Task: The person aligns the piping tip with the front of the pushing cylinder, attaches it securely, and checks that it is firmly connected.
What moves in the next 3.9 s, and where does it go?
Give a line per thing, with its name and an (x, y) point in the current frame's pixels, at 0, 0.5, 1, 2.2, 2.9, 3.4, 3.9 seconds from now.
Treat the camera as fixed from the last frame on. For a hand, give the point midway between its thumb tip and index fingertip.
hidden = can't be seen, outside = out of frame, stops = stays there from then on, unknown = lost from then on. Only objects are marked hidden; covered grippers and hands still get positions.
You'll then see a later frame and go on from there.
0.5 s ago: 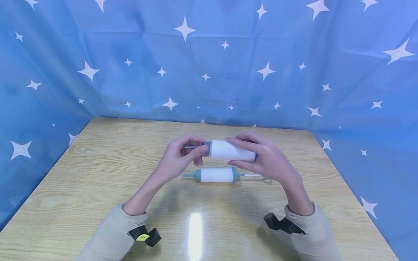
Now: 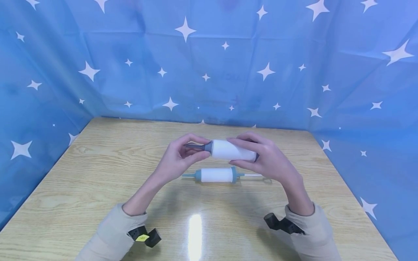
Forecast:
white piping cylinder with gray plunger: (231, 150) (230, 151) (231, 151) (231, 152) (232, 154) (224, 147) (223, 146)
right hand: (235, 154) (233, 155) (234, 154) (234, 155) (234, 157) (246, 148) (246, 144)

